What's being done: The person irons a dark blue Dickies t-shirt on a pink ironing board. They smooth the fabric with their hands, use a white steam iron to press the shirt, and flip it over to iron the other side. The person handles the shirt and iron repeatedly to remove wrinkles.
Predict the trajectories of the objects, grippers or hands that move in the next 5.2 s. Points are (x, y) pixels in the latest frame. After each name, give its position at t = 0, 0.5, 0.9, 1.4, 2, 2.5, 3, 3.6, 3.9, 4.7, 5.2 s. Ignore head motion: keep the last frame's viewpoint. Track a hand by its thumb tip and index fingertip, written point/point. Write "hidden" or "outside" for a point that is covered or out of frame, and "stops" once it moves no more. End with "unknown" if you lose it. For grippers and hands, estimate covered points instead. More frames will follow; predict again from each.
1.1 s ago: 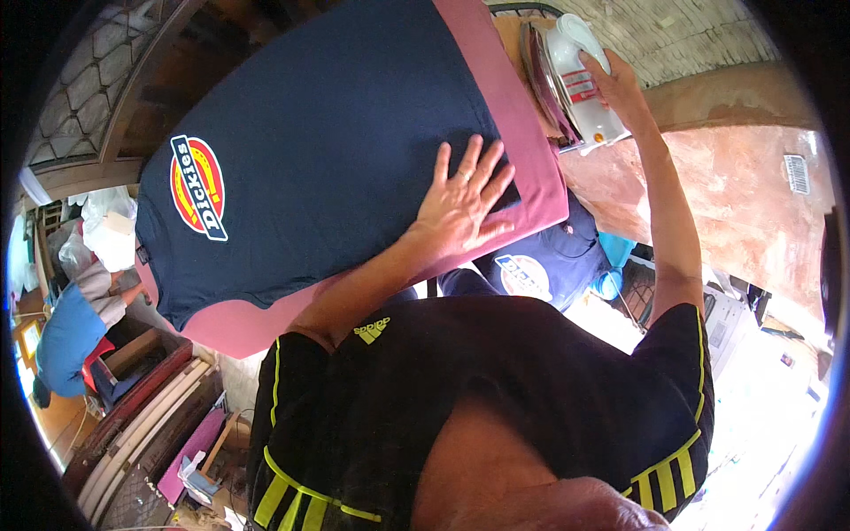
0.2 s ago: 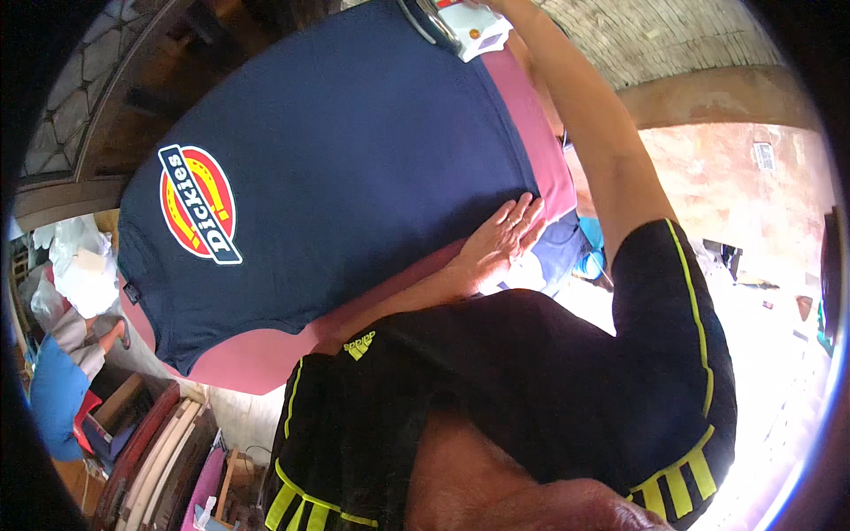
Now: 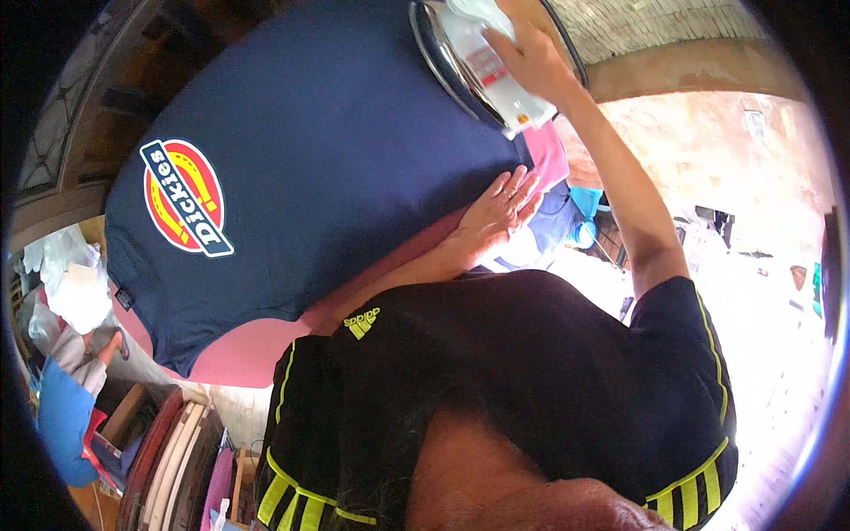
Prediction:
white steam iron: (481, 64) (517, 130) (431, 38) (419, 160) (266, 120) (289, 86) (365, 148) (462, 81) (479, 148) (353, 193) (329, 256)
left hand: (515, 218)/(538, 192) (408, 176)/(372, 144) (388, 194)/(331, 171) (286, 220)/(230, 226) (289, 231)/(235, 231) (282, 232)/(232, 233) (261, 248)/(218, 255) (254, 251)/(210, 258) (250, 251)/(206, 258) (226, 283)/(194, 292) (175, 315)/(157, 344)
right hand: (485, 26)/(494, 10) (520, 100)/(529, 81) (416, 4)/outside (419, 145)/(434, 122) (223, 96)/(254, 86) (238, 62)/(269, 50) (355, 132)/(370, 104) (449, 48)/(461, 24) (484, 140)/(481, 115) (331, 192)/(344, 159) (313, 260)/(325, 227)

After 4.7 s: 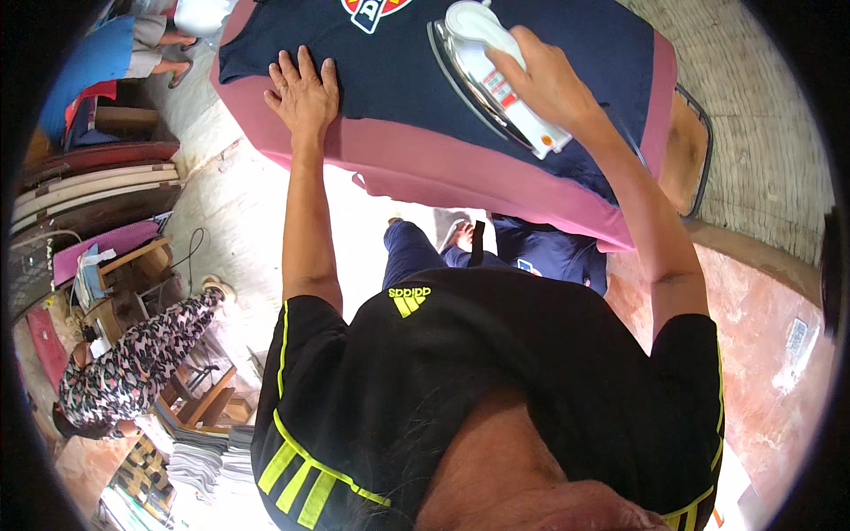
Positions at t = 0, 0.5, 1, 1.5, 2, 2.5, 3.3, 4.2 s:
white steam iron: (494, 80) (432, 95) (330, 79) (259, 72) (364, 92) (387, 101) (424, 56) (555, 29)
left hand: (329, 61)/(300, 47) (266, 50)/(228, 55) (243, 51)/(240, 58) (217, 82)/(224, 84) (265, 48)/(244, 47) (262, 46)/(230, 46) (380, 62)/(379, 31) (383, 68)/(375, 30)
right hand: (486, 58)/(510, 59) (424, 80)/(452, 78) (319, 64)/(345, 60) (241, 64)/(263, 49) (352, 75)/(379, 66) (379, 84)/(406, 83) (436, 39)/(445, 53) outside

